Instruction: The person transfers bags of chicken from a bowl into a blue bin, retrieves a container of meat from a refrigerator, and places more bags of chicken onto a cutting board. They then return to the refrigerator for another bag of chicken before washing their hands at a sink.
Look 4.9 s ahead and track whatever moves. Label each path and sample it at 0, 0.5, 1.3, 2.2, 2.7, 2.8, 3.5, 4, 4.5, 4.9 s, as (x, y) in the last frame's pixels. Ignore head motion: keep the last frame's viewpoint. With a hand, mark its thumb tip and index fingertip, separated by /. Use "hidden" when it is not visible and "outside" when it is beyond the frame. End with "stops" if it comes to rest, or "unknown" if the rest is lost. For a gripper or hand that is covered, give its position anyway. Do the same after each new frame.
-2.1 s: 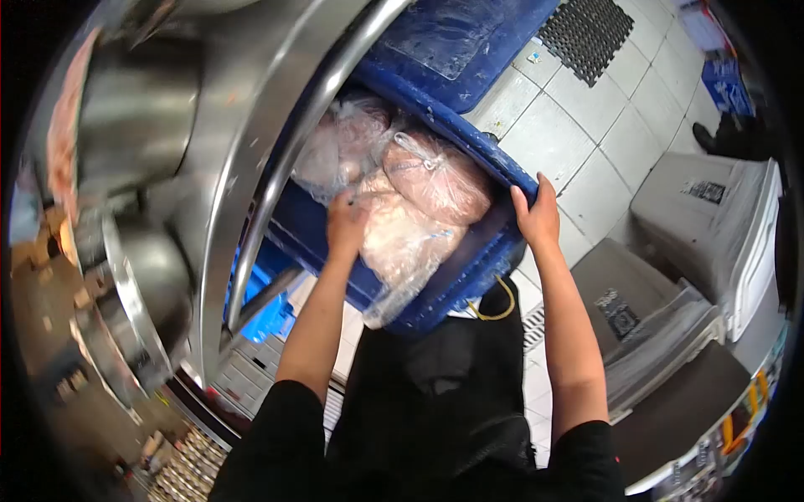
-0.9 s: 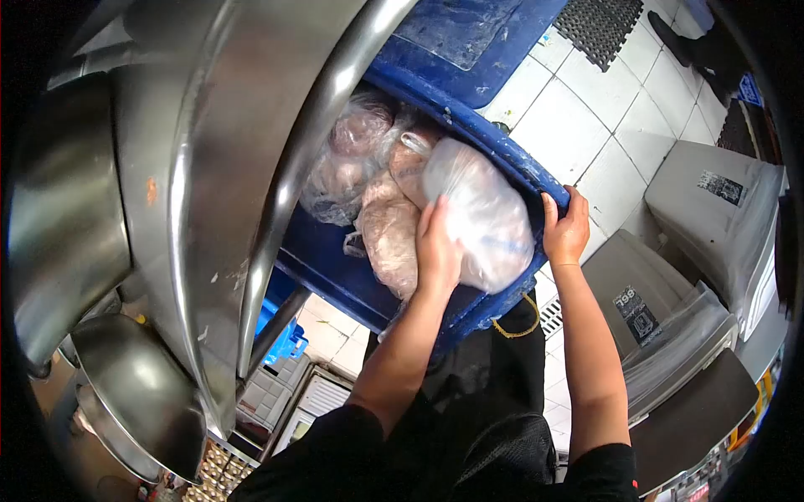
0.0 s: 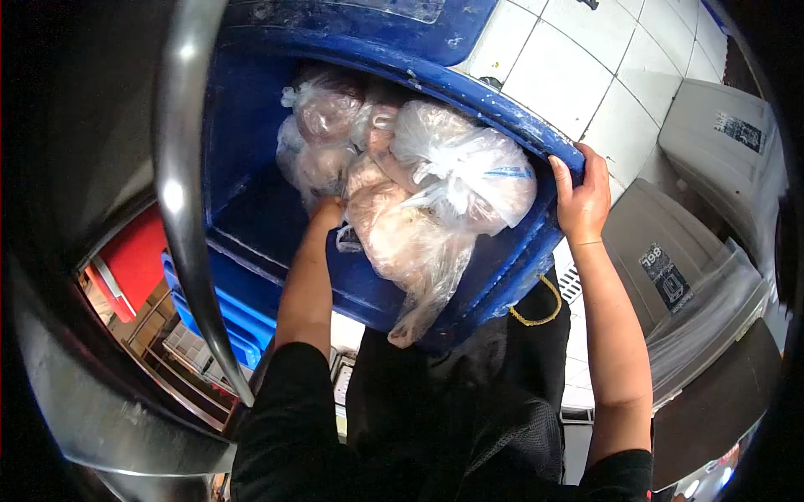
small clear bag of chicken with a long loose neck: (319, 167) (314, 156) (294, 263) (373, 180) (381, 224) stops
dark blue bin lid: (383, 15) (383, 15) (383, 15) (383, 15) (383, 15) (383, 15) (383, 15) (383, 15) (383, 15) outside
left hand: (344, 200)/(336, 204) (337, 157)/(320, 151) (285, 321)/(289, 324) (428, 231)/(408, 198) (378, 309)/(357, 281) (369, 339)/(350, 316) (402, 402)/(399, 395) (376, 380)/(378, 372) (520, 65)/(514, 74) (460, 52)/(468, 53)
right hand: (554, 159)/(580, 147) (554, 159)/(578, 147) (555, 160)/(580, 149) (556, 160)/(580, 148) (556, 163)/(582, 150) (560, 166)/(583, 153) (635, 284)/(642, 277) (597, 300)/(604, 263) outside outside

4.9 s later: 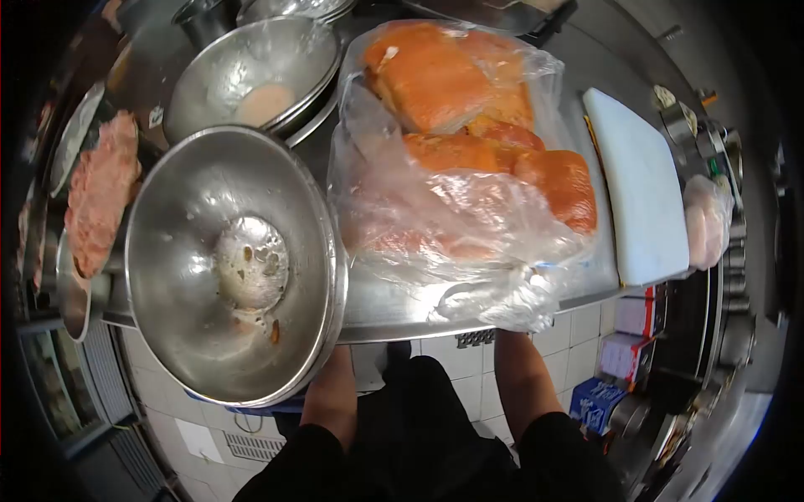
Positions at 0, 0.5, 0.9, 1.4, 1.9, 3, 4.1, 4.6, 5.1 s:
dark blue bin lid: (400, 315) (441, 334) (257, 354) (190, 351) (190, 349) (181, 369) stops
left hand: (341, 310)/(348, 310) (318, 327)/(302, 320) (199, 377)/(206, 372) (168, 385)/(181, 379) (180, 395)/(172, 384) (133, 437)/(138, 441) (65, 335)/(69, 337) (58, 315)/(61, 320) (51, 274)/(55, 278)
right hand: (479, 285)/(486, 275) (472, 303)/(467, 297) (384, 352)/(384, 345) (314, 380)/(332, 368) (308, 394)/(323, 382) (115, 352)/(125, 351) unknown

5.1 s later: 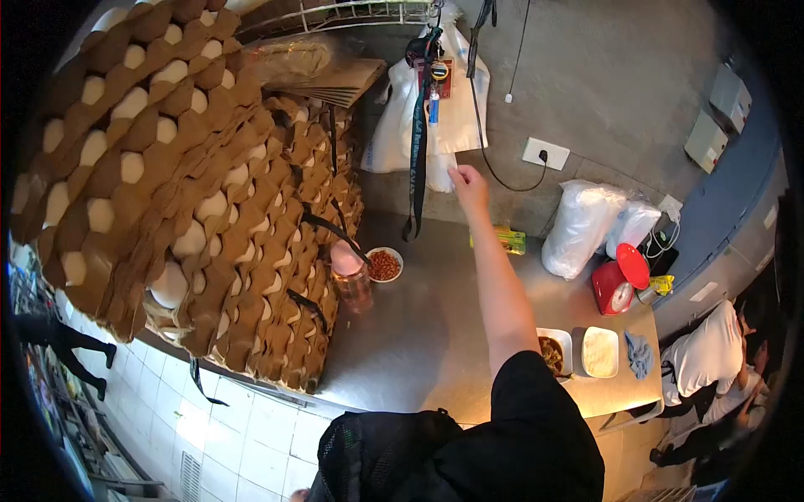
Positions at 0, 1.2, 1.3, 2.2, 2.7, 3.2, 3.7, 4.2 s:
empty clear plastic bag: (433, 125) (225, 488) (202, 501) (96, 422) (77, 422) (66, 416) hidden hidden
left hand: (296, 476)/(294, 475) (186, 484)/(190, 472) (173, 484)/(181, 470) (96, 456)/(98, 448) (89, 423)/(91, 426) (74, 408)/(76, 412) (70, 415)/(74, 420) unknown
right hand: (449, 170)/(455, 172) (234, 493)/(232, 489) (210, 495)/(207, 494) (98, 386)/(96, 384) (91, 420)/(93, 415) (79, 411)/(81, 410) (72, 415)/(74, 414) (81, 421)/(83, 419)

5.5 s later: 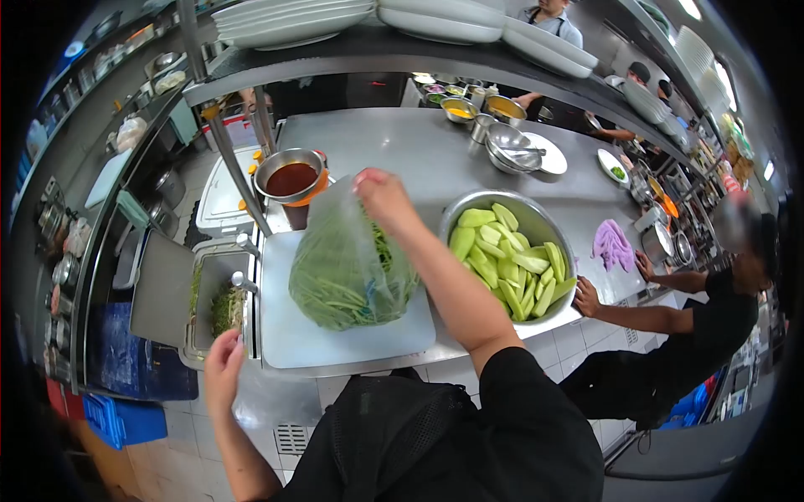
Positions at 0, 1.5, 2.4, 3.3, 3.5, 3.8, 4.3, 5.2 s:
empty clear plastic bag: (270, 395) (299, 308) (311, 329) (332, 295) (322, 289) (332, 291) (333, 300) (329, 282)
bag of green beans: (352, 264) (399, 189) stops
left hand: (243, 349)/(239, 332) (224, 374)/(212, 356) (220, 338)/(217, 333) (312, 315)/(308, 301) (322, 321)/(309, 301) (301, 333)/(297, 321) outside unknown
right hand: (359, 182)/(355, 186) (364, 227)/(350, 219) (392, 303)/(393, 304) (374, 283)/(378, 257) (329, 297)/(322, 275) (322, 316)/(316, 299) (323, 317)/(321, 298) (335, 300)/(339, 289)

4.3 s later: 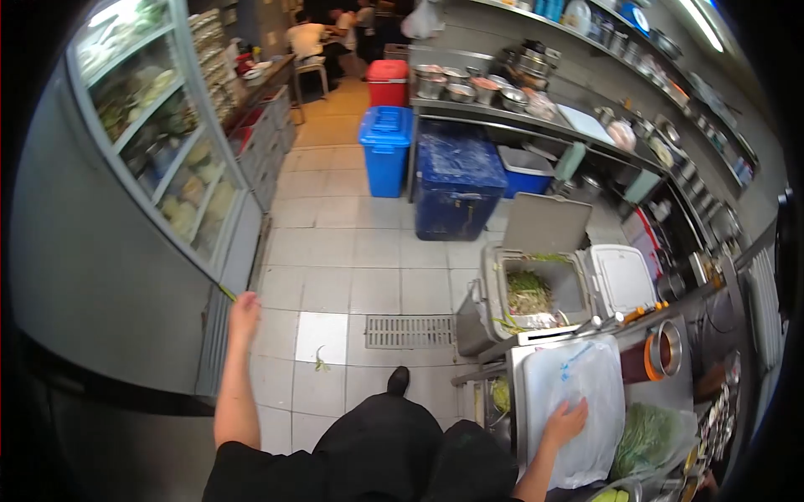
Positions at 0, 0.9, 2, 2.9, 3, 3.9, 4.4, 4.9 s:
empty clear plastic bag: (578, 408) (585, 400) (567, 357) hidden hidden hidden hidden hidden
grey freezer door: (107, 270) (85, 232) (112, 355) hidden hidden hidden hidden hidden
steel pot of chopped red meat: hidden hidden hidden (46, 264) (46, 264) (71, 300) (86, 323) (84, 321)
left hand: (259, 301)/(256, 295) (82, 140)/(73, 141) (273, 339)/(266, 339) (131, 291)/(121, 298) (70, 264)/(58, 269) (74, 307)/(69, 319) (94, 331)/(87, 344) (92, 333)/(86, 344)
right hand: (569, 403)/(584, 400) (572, 407)/(578, 409) (622, 341)/(623, 346) (309, 207)/(311, 210) (275, 214)/(278, 216) (107, 210)/(102, 204) (70, 224)/(76, 211) (70, 224)/(76, 217)

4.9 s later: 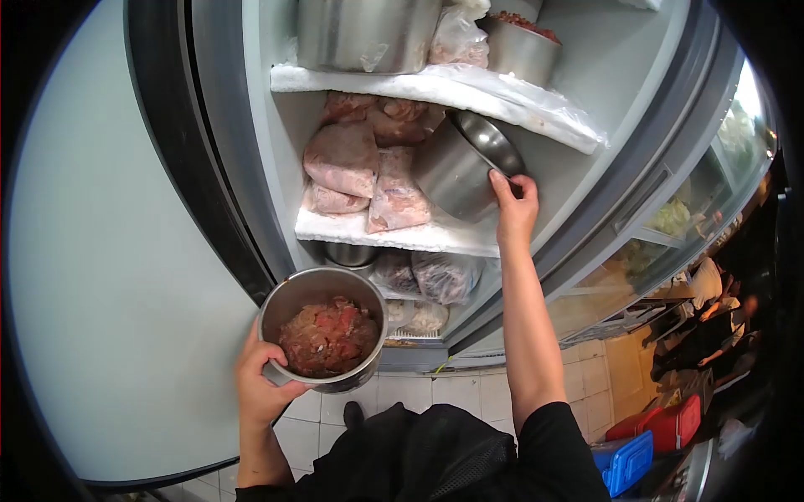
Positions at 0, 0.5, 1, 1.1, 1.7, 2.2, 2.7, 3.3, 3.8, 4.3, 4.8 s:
steel pot of chopped red meat: (324, 329) (330, 322) (354, 268) (358, 268) (433, 300) (650, 90) outside hidden hidden hidden hidden
nested steel pots: (466, 166) (351, 134) (361, 131) stops
small bag of raw chicken: hidden (448, 136) (448, 136) (448, 136) (448, 136) (448, 136) (448, 136) (448, 136) (453, 146) (461, 158) (473, 231)
left hand: (309, 379)/(280, 366) (318, 374)/(290, 362) (332, 329)/(300, 314) (336, 326)/(304, 312) (413, 352)/(382, 327) (426, 329)/(394, 242) (312, 343)/(310, 321) (419, 256)/(418, 238) (490, 111)/(492, 89) (476, 154)/(470, 131) (507, 136)/(499, 130)
right hand: (493, 174)/(505, 180) (367, 128)/(400, 113) (393, 154)/(435, 121) (396, 159)/(429, 129) (465, 353)/(477, 314) (704, 131)/(705, 125) outside (591, 43)/(623, 33) (491, 291)/(490, 279) (513, 232)/(504, 219) (515, 224)/(494, 215)

